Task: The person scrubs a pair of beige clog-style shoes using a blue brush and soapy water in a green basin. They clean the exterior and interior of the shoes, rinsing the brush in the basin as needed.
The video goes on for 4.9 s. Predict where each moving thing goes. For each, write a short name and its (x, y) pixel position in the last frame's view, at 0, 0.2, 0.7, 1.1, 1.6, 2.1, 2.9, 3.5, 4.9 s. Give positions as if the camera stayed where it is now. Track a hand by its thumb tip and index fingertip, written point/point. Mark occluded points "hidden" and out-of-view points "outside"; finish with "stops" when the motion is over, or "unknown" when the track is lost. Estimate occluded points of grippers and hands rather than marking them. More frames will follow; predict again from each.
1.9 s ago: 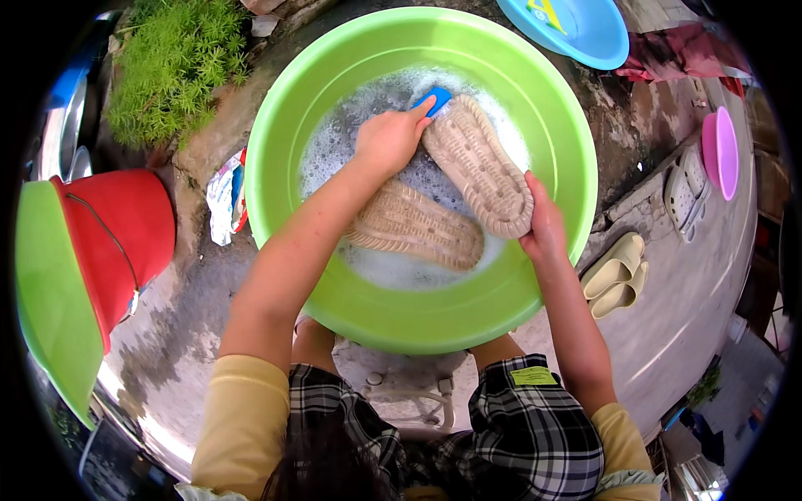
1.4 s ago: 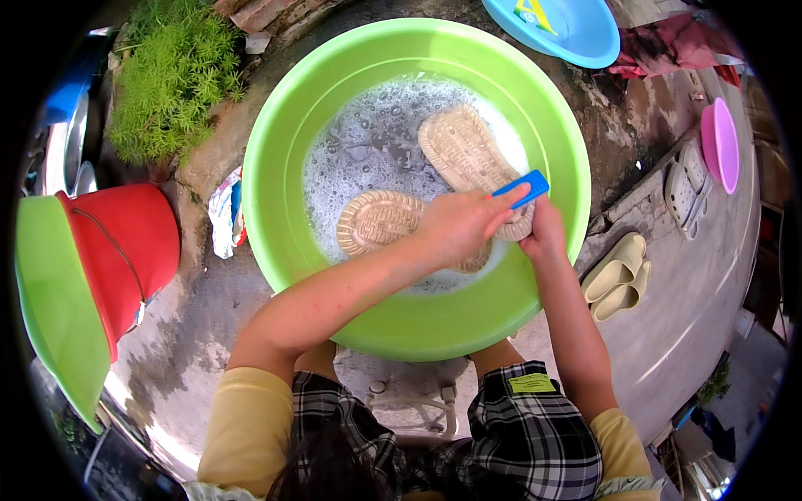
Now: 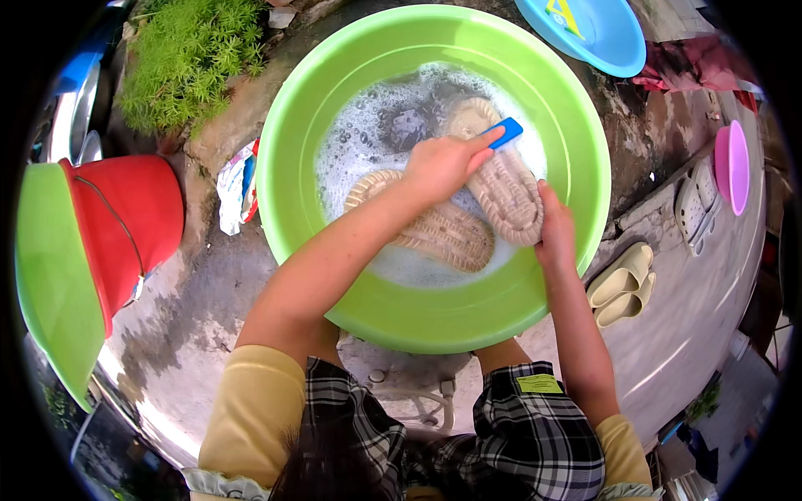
beige clog with cartoon face: (499, 175) (490, 178) (483, 169) (501, 149) (490, 142) (476, 142) (475, 134) (505, 142) (480, 170)
blue scrub brush with red handle: (497, 137) (465, 112) (394, 110) (494, 156) (393, 101) (419, 98) (402, 80) (387, 117) (432, 93)
left hand: (483, 145)/(490, 125) (463, 132)/(468, 111) (393, 116)/(385, 106) (482, 178)/(479, 160) (412, 106)/(398, 126) (434, 116)/(407, 123) (406, 98)/(404, 71) (390, 129)/(383, 112) (433, 131)/(435, 104)
right hand: (540, 180)/(521, 187) (532, 183)/(518, 191) (541, 188)/(522, 186) (538, 188)/(535, 176) (508, 200)/(494, 167) (507, 132)/(491, 140) (481, 141)/(472, 130) (490, 161)/(493, 146) (499, 157)/(495, 159)

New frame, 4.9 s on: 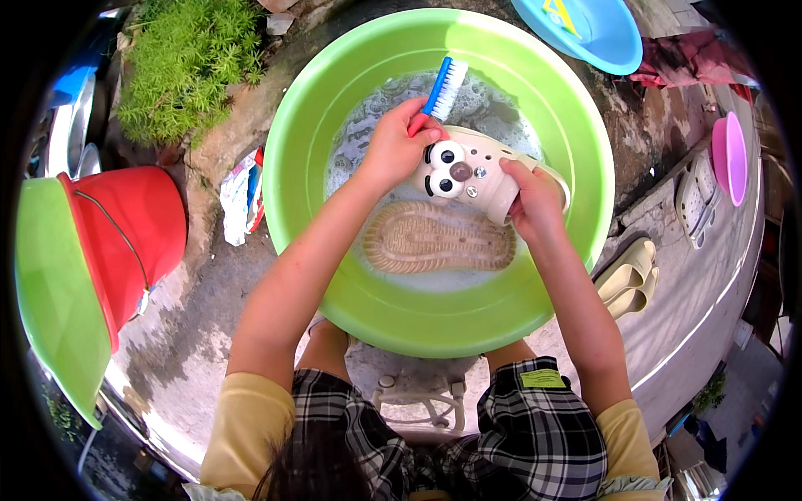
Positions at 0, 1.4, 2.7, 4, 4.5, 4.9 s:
beige clog with cartoon face: (486, 173) (426, 152) (461, 138) (483, 151) (448, 147) (435, 147)
blue scrub brush with red handle: (437, 98) (364, 127) (407, 135) (428, 136) (403, 122) (390, 133)
left hand: (440, 135)/(441, 108) (374, 135)/(378, 133) (422, 148)/(432, 142) (445, 130)/(455, 163) (419, 147)/(405, 147) (397, 160)/(378, 155)
right hand: (505, 160)/(500, 162) (431, 136)/(440, 148) (508, 134)/(505, 163) (528, 138)/(485, 144) (445, 166)/(448, 166) (416, 189)/(425, 192)

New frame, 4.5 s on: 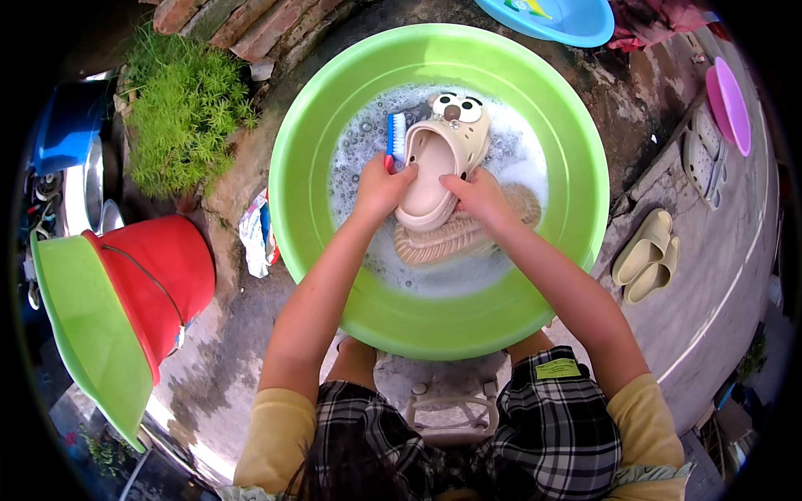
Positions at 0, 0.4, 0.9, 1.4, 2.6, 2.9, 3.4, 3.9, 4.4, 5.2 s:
beige clog with cartoon face: (441, 158) (433, 159) (435, 168) (462, 143) (468, 138) (465, 144) (532, 187) (579, 82) (570, 56) (444, 13)
blue scrub brush with red handle: (395, 143) (387, 154) (397, 159) (411, 144) (463, 173) (441, 123) (426, 119) (367, 105) (188, 106) (432, 96)
left hand: (414, 163)/(401, 165) (398, 179)/(381, 176) (415, 196)/(407, 198) (437, 189)/(427, 181) (429, 233)/(438, 184) (455, 163)/(441, 151) (501, 175)/(466, 133) (327, 219)/(335, 121) (155, 192)/(245, 144) (386, 7)/outside
right hand: (440, 177)/(446, 176) (423, 203)/(433, 204) (448, 206)/(446, 201) (479, 198)/(480, 163) (515, 126)/(480, 117) (494, 125)/(460, 111) (611, 150)/(510, 61) (653, 86)/(585, 36) (670, 90)/(568, 29) (618, 65)/outside

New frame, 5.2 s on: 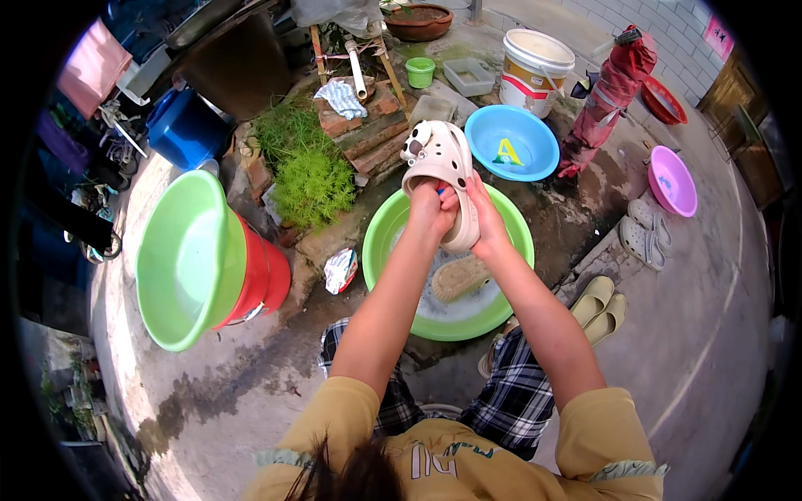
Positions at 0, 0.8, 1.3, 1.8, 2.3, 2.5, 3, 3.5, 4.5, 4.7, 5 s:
beige clog with cartoon face: (445, 175) (469, 171) (450, 181) (468, 172) (478, 175) (497, 163) (475, 154) (440, 167) (440, 161) (437, 162) (434, 162)
blue scrub brush with red handle: (442, 192) (445, 185) (453, 185) (460, 186) (466, 186) (473, 205) (418, 182) (395, 191) stops
left hand: (436, 172)/(441, 170) (442, 198)/(452, 193) (446, 173)/(451, 170) (463, 186)/(461, 180) (461, 203)/(463, 189) (453, 231)/(460, 211) (416, 198)/(426, 200) (410, 190)/(409, 186) (420, 195)/(418, 184) stops
right hand: (466, 180)/(458, 165) (489, 170)/(481, 158) (467, 180)/(461, 169) (487, 169)/(477, 159) (491, 174)/(491, 161) (517, 168)/(513, 155) (514, 175)/(499, 150) (476, 201)/(474, 165) (454, 208)/(482, 158) (451, 210)/(478, 159) (461, 208)/(484, 154)

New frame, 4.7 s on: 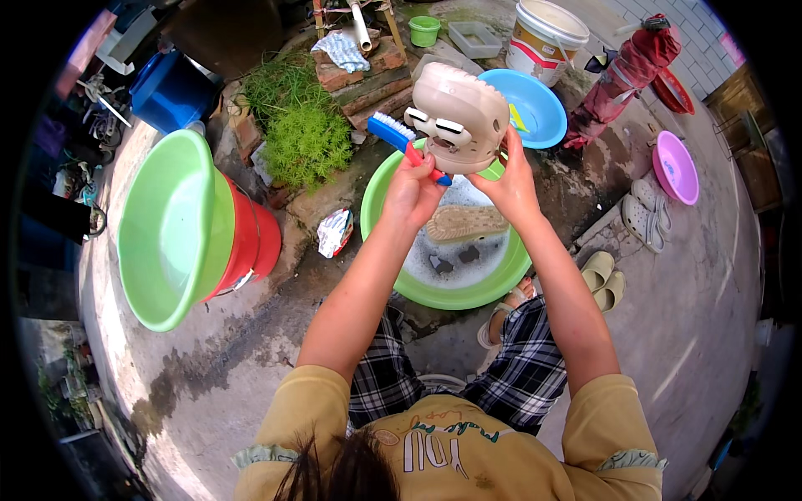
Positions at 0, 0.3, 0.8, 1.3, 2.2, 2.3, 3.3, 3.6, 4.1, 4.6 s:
beige clog with cartoon face: (460, 118) (452, 118) (540, 181) (563, 264) (588, 263) (586, 257) (580, 252) stops
blue scrub brush with red handle: (403, 143) (407, 148) (388, 157) (399, 160) (408, 165) (402, 161) (449, 192) (454, 190) (471, 213) (460, 192)
left hand: (429, 153)/(429, 141) (428, 154)/(431, 145) (399, 164)/(399, 157) (404, 170)/(403, 164) (412, 175)/(411, 172) (413, 174)/(411, 170) (445, 206)/(449, 200) (453, 208)/(459, 196) (458, 218)/(465, 206) (461, 208)/(463, 199)
right hand: (467, 172)/(502, 120) (476, 171)/(507, 115) (544, 201)/(561, 189) (565, 279)/(575, 275) (589, 262)/(601, 261) (592, 255)/(603, 252) (486, 224)/(484, 224) (486, 232)/(479, 235) stops

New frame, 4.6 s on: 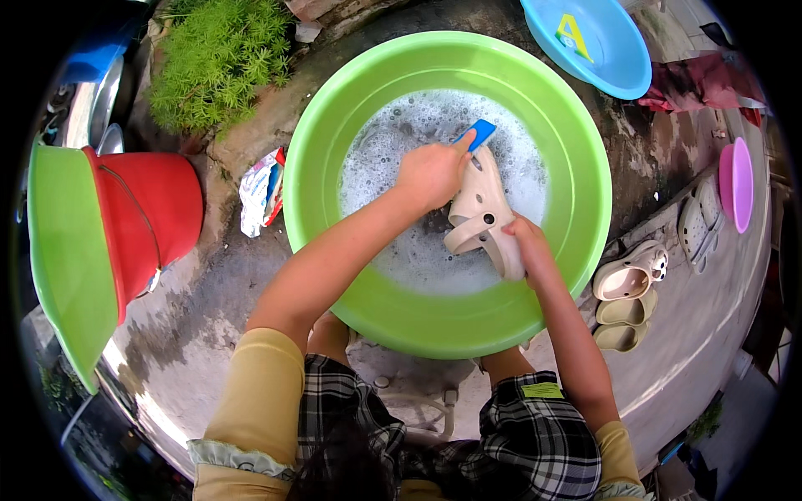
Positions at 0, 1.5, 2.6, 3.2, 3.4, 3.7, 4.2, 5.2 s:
beige clog with strap and charm: (484, 213) (489, 209) (492, 204) (511, 200) (509, 196) (520, 202) (511, 186) (491, 181)
blue scrub brush with red handle: (476, 138) (489, 198) (450, 133) (484, 149) (429, 140) (490, 155) (408, 138) (483, 163)
left hand: (475, 168)/(478, 149) (467, 205)/(478, 179) (446, 157)/(452, 137) (470, 165)/(478, 148) (423, 146)/(419, 140) (470, 171)/(474, 147) (421, 160)/(410, 138) (475, 186)/(465, 170)
right hand: (508, 226)/(498, 209) (516, 225)/(499, 214) (525, 216)/(503, 219) (542, 209)/(503, 205) (541, 207)/(503, 202) (542, 205)/(506, 196) (543, 195)/(505, 187) (519, 180)/(488, 169)

